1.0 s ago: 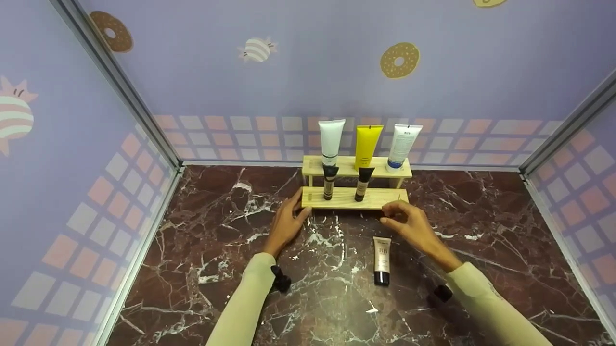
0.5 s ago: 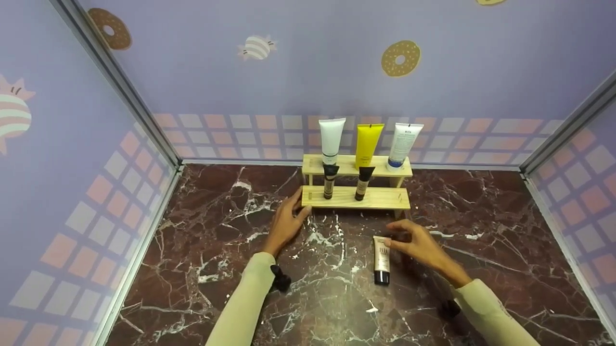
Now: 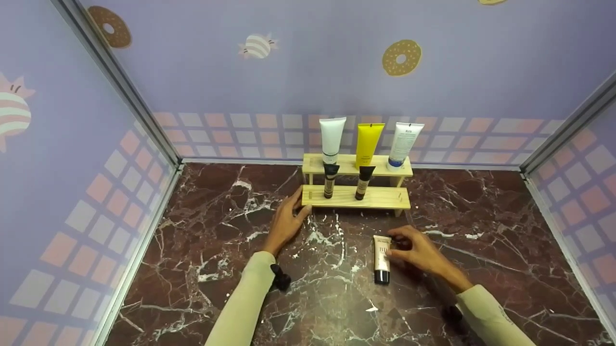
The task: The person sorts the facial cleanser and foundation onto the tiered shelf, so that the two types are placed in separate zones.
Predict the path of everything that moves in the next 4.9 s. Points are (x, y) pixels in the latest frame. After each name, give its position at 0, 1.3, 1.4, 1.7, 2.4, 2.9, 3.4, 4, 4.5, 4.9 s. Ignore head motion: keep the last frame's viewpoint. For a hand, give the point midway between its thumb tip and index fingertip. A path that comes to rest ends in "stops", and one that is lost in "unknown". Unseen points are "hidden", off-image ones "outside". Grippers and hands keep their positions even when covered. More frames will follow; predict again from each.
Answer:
beige foundation tube with black cap: (382, 259) (385, 259) (385, 259) (386, 255) (392, 239) (393, 226) (396, 212) (395, 199) (393, 194) (394, 186)
right hand: (383, 239) (383, 247) (384, 247) (385, 243) (392, 226) (394, 213) (397, 199) (395, 189) (394, 181) (394, 176)

